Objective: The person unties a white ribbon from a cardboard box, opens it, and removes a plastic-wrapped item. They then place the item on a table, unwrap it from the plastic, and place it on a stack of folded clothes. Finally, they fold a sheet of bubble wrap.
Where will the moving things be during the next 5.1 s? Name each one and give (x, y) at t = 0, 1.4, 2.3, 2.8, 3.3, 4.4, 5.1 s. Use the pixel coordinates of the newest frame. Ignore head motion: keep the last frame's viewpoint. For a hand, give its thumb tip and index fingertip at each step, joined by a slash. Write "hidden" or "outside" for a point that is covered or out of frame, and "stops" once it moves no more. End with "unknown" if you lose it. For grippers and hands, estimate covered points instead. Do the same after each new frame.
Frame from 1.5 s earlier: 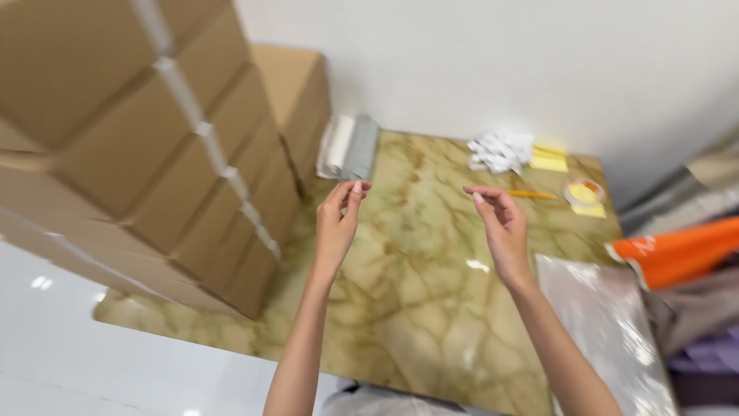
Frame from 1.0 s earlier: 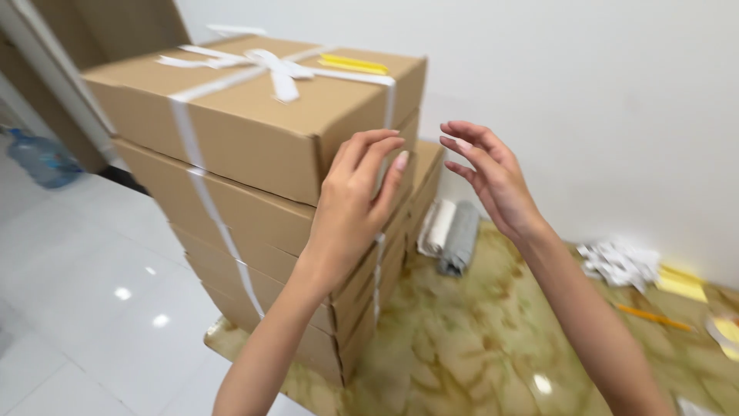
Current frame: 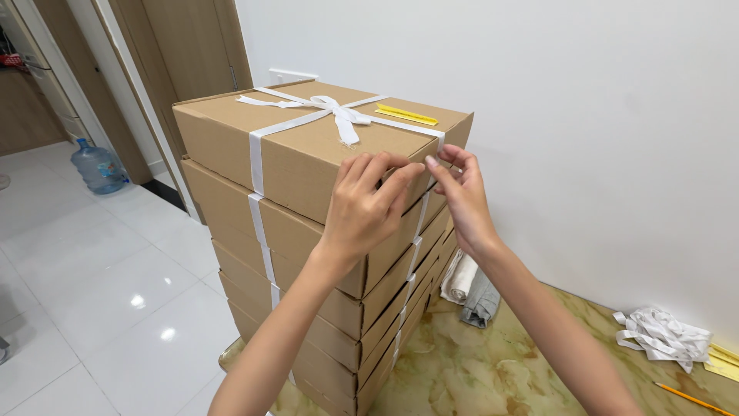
brown cardboard box: (323, 144) (370, 170) (668, 322) outside outside outside outside
white ribbon: (335, 110) (384, 128) (725, 304) outside (598, 415) outside outside
folded yellow paper note: (406, 114) (464, 128) outside outside outside outside (733, 336)
left hand: (402, 173)/(416, 170) (385, 228)/(406, 155) outside outside outside (608, 372)/(598, 355) (602, 364)/(591, 341)
right hand: (427, 159)/(444, 148) (533, 148)/(525, 155) outside outside outside outside (738, 373)/outside

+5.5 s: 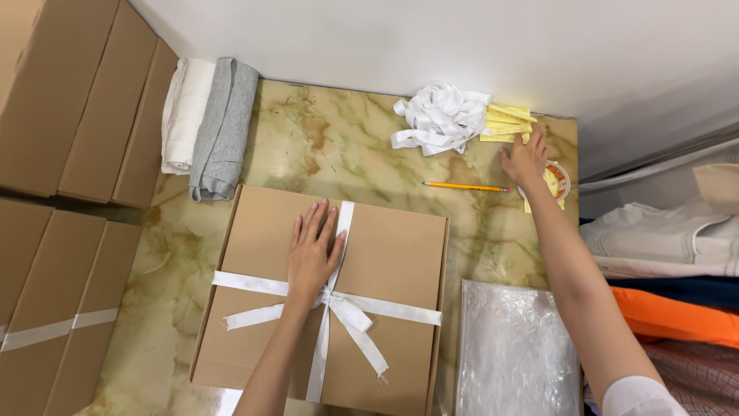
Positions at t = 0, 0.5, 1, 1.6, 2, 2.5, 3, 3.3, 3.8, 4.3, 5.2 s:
brown cardboard box: (323, 300) (323, 300) (334, 301) (296, 324) stops
white ribbon: (328, 297) (328, 297) (335, 302) (283, 338) (285, 343) (276, 350) (282, 357) (268, 355) (286, 331) (265, 380) (280, 319)
folded yellow paper note: (512, 113) (527, 116) stops
left hand: (344, 234)/(336, 208) (343, 237)/(335, 211) (301, 291)/(305, 276) (252, 339)/(240, 334) (271, 345)/(261, 339) (251, 345)/(244, 348) (169, 335)/(175, 333) (168, 341)/(150, 328) (291, 377)/(275, 351) (279, 370)/(268, 340) (237, 310)/(223, 306)
right hand: (500, 150)/(518, 134) (494, 190)/(508, 172) (448, 295)/(451, 283) (403, 321)/(412, 312) (291, 367)/(296, 355) (312, 360)/(312, 362) (374, 353)/(380, 354) (389, 354)/(400, 348) (295, 312)/(307, 306) (291, 339)/(287, 351) (381, 336)/(389, 314)

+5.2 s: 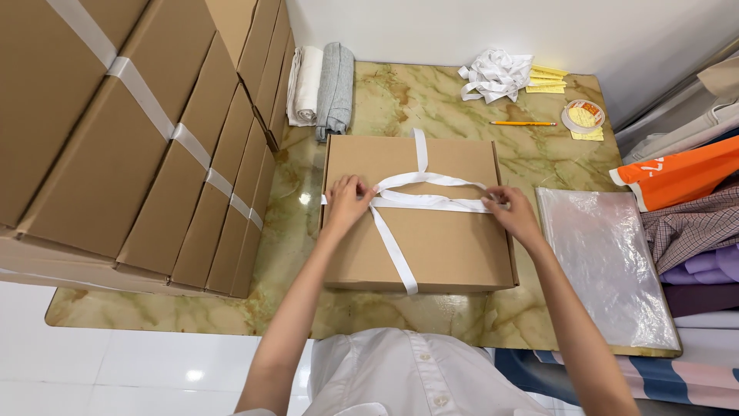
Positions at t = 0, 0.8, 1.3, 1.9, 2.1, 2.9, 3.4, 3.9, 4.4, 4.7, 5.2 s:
white ribbon: (410, 194) (414, 182) (415, 224) (399, 271) (395, 284) (398, 299) (411, 298) (416, 301) (422, 305) (409, 305) (413, 315)
left hand: (376, 191)/(363, 192) (349, 165)/(342, 180) (330, 203)/(315, 223) (303, 256)/(301, 286) (310, 274)/(311, 302) (338, 287)/(338, 296) (412, 311)/(400, 314) (407, 314)/(406, 313) (423, 327)/(420, 333) (396, 306)/(394, 309) (413, 284)/(418, 293)
right hand: (484, 204)/(487, 190) (505, 185)/(510, 189) (525, 219)/(532, 239) (521, 263)/(516, 282) (513, 288)/(509, 304) (438, 301)/(437, 297) (415, 320)/(412, 318) (428, 299)/(429, 290) (409, 292)/(411, 289) (416, 307)/(412, 302) (419, 337)/(416, 339)

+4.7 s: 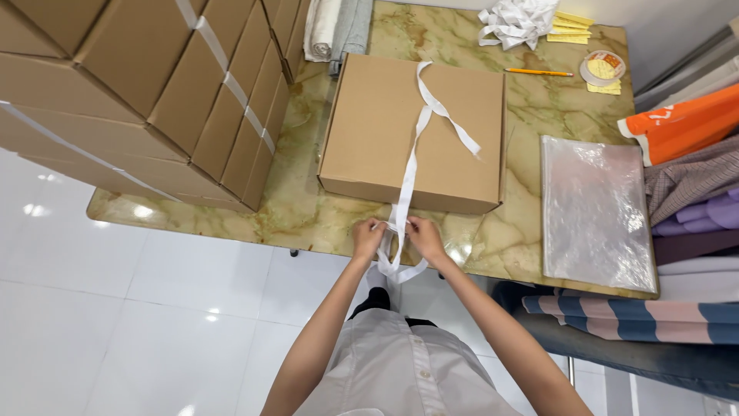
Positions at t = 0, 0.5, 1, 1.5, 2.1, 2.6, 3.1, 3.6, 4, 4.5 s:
white ribbon: (400, 225) (402, 232) (405, 243) (392, 230) (396, 245) (380, 236) (393, 252) (391, 234) (419, 228) (422, 227)
left hand: (387, 225)/(385, 229) (405, 207)/(409, 219) (424, 245)/(421, 248) (399, 205)/(402, 217) (418, 231)/(415, 235) (397, 201)/(395, 211) (425, 230)/(409, 241) (400, 193)/(408, 207) (412, 179)/(419, 189) (411, 185)/(417, 203)
right hand: (405, 227)/(403, 223) (404, 246)/(401, 247) (409, 206)/(405, 211) (407, 225)/(401, 218) (412, 203)/(408, 204) (381, 236)/(377, 235) (408, 201)/(400, 208) (400, 237)/(388, 230) (463, 221)/(432, 222) (453, 204)/(436, 192)

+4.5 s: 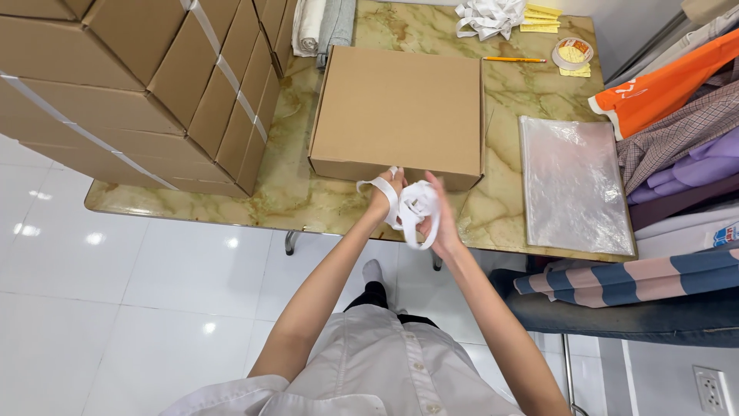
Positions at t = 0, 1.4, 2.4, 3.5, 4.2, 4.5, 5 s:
white ribbon: (413, 206) (466, 140) (478, 36) outside stops
left hand: (401, 169)/(408, 186) (471, 146)/(462, 141) (481, 27)/(488, 19) (458, 20)/(465, 16) outside outside (333, 82)/(336, 76)
right hand: (440, 176)/(425, 170) (465, 146)/(471, 113) (470, 38)/(472, 37) outside outside outside (498, 99)/(501, 117)

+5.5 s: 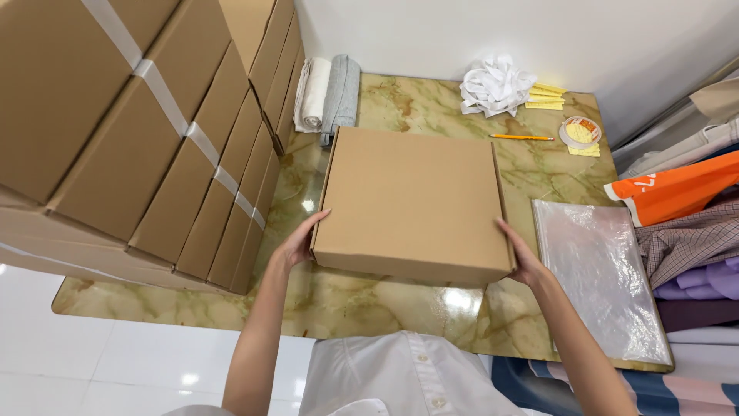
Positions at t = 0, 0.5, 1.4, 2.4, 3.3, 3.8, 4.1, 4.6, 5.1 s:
brown cardboard box: (412, 205) (430, 198) (428, 191) (442, 190) (446, 196) (461, 146) (462, 135) (457, 117) (457, 117)
left hand: (328, 206)/(323, 221) (347, 202)/(340, 217) (353, 177)/(340, 194) (357, 197)/(351, 177) (350, 169)/(350, 164) (366, 58)/(359, 81) (373, 40)/(365, 58) (372, 66)/(366, 71) (355, 104)/(354, 109)
right hand: (501, 217)/(498, 233) (532, 223)/(515, 233) (524, 218)/(504, 258) (544, 200)/(536, 242) (606, 153)/(554, 189) (668, 119)/(601, 120) (670, 110)/(612, 111) (622, 110)/(580, 114) (572, 127)/(551, 128)

